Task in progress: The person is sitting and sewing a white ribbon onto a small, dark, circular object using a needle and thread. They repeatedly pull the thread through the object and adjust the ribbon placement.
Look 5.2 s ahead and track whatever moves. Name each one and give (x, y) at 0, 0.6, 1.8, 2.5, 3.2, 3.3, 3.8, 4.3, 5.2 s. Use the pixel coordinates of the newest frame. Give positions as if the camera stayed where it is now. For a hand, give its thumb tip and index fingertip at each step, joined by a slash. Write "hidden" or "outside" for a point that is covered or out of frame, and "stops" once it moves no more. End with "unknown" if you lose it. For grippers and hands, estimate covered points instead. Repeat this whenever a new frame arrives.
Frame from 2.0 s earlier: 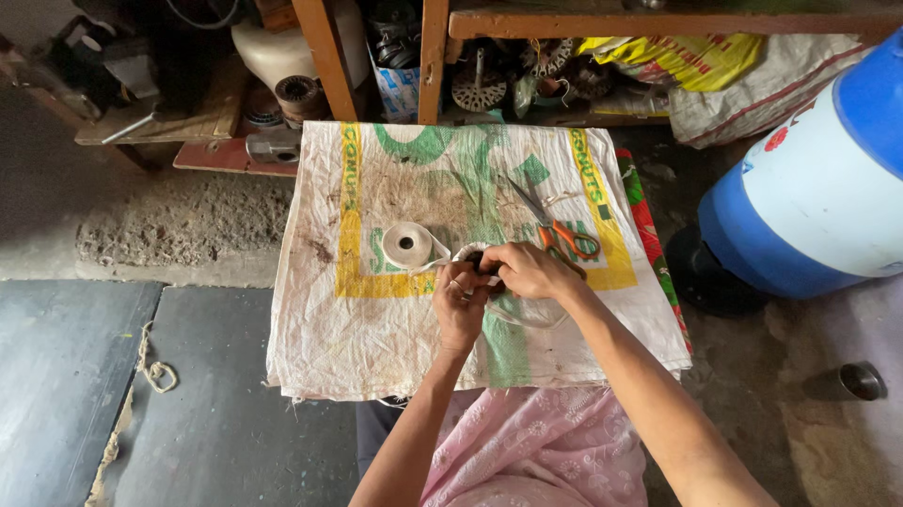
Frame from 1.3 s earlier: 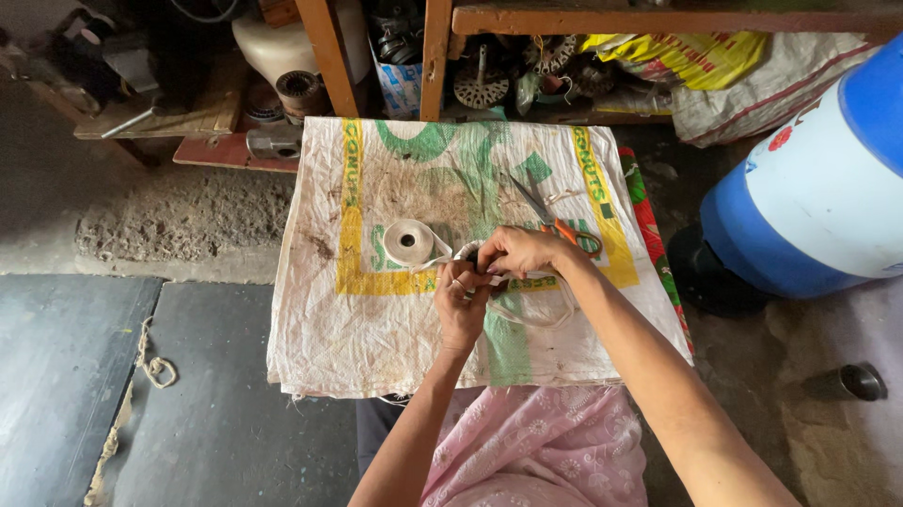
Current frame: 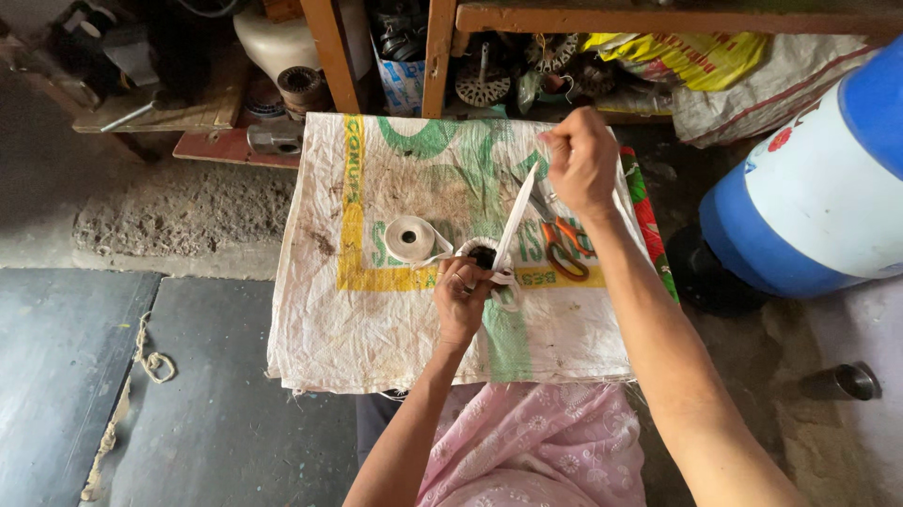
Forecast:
white ribbon strip: (516, 215) (507, 281) (511, 263) (487, 248) (489, 238) (492, 253) (495, 269) (494, 267) (480, 249)
right hand: (550, 126)/(562, 140) (515, 279)/(535, 285) (532, 257)/(531, 250) (489, 225)/(493, 221) (511, 200)/(504, 181) (518, 211)/(515, 202) (495, 294)/(505, 290) (495, 300)/(497, 299) (484, 257)/(492, 254)

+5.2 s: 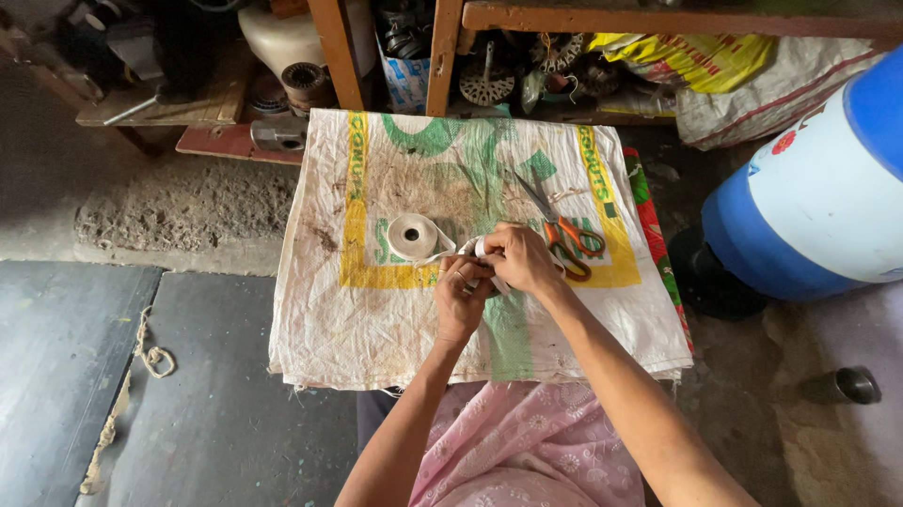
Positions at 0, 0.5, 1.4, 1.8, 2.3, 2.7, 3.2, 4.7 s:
white ribbon strip: (483, 249) (489, 249) (483, 245) (481, 242) (482, 243) (492, 232) (495, 220) (488, 237)
left hand: (488, 281)/(489, 272) (487, 289)/(490, 278) (487, 288)/(491, 279) (484, 288)/(493, 276) (497, 296)/(475, 246) (496, 268)/(490, 262) (498, 270)/(499, 246) (490, 210)/(489, 214)
right hand: (487, 257)/(494, 254) (480, 242)/(497, 238) (479, 224)/(490, 224) (478, 223)/(488, 226) (470, 224)/(485, 226) (480, 216)/(490, 222) (496, 205)/(493, 215) (484, 264)/(495, 260)

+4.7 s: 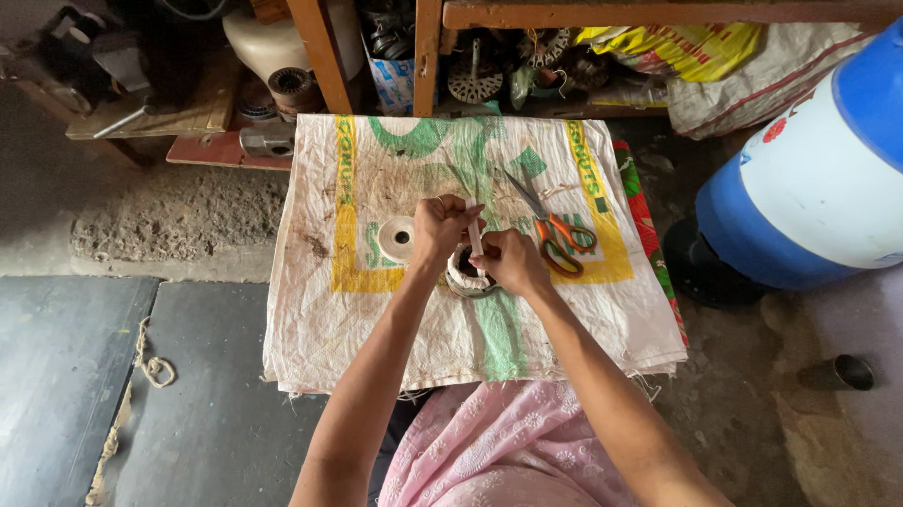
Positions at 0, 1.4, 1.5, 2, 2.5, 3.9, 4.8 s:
white ribbon strip: (476, 237) (470, 219) stops
left hand: (476, 209)/(476, 213) (485, 291)/(481, 275) (479, 290)/(480, 274) (474, 291)/(477, 273) (471, 287)/(474, 274) (471, 229)/(486, 231) (483, 236)/(483, 235)
right hand: (472, 263)/(483, 259) (478, 241)/(479, 252) stops

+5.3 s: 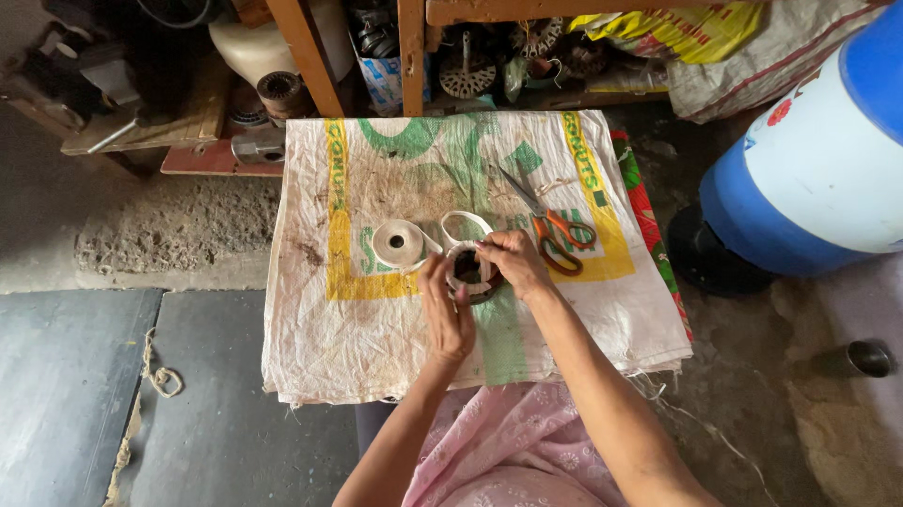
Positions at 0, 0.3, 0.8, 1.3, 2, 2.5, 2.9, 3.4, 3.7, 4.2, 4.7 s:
dark circular coil with white wrapping: (474, 272) (473, 266) (473, 263) (477, 270) (476, 269) (472, 268) (473, 270) (470, 267) (471, 267) (466, 257) (461, 236)
white ribbon strip: (471, 220) (473, 219) (473, 218) (474, 225) (536, 244) (573, 247) (638, 308) (499, 288) (493, 279) (492, 264) (483, 256)
left hand: (458, 286)/(450, 256) (485, 293)/(480, 274) (486, 290)/(481, 280) (495, 283)/(482, 274) (489, 270)/(480, 276) (478, 278)/(476, 276) (478, 278)/(476, 277) (471, 276)/(471, 272) (473, 275)/(473, 271) (469, 259)/(467, 259) (463, 243)/(463, 238)
right hand: (477, 248)/(477, 256) (478, 243)/(480, 257) (480, 242)/(481, 253) (478, 258)/(488, 269) (541, 210)/(531, 219) (731, 195)/(711, 203) outside/(873, 410) (562, 291)/(546, 277) (503, 291)/(507, 289) (508, 274)/(506, 281) (491, 274)/(492, 281)

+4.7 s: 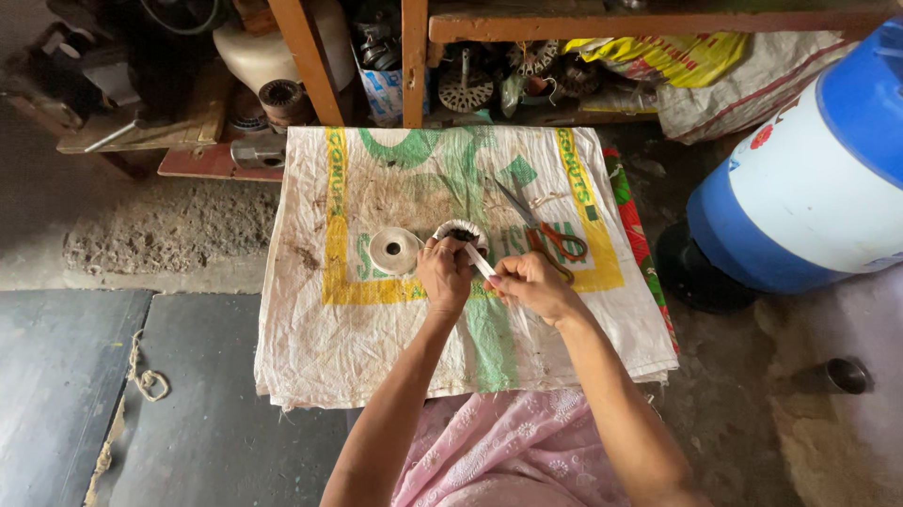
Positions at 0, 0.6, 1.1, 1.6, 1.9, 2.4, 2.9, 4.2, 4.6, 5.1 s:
white ribbon strip: (483, 265) (508, 279) (539, 253) (494, 318) (495, 279) (489, 291) (497, 272) (492, 284) (492, 282) (489, 274)
right hand: (489, 283)/(490, 290) (502, 263)/(493, 273) (552, 263)/(545, 259) (506, 331)/(495, 329) (503, 305)/(501, 294) (504, 316)/(499, 306) (530, 275)/(527, 273) (504, 323)/(509, 315) (506, 310)/(508, 307) (501, 287)/(503, 286)

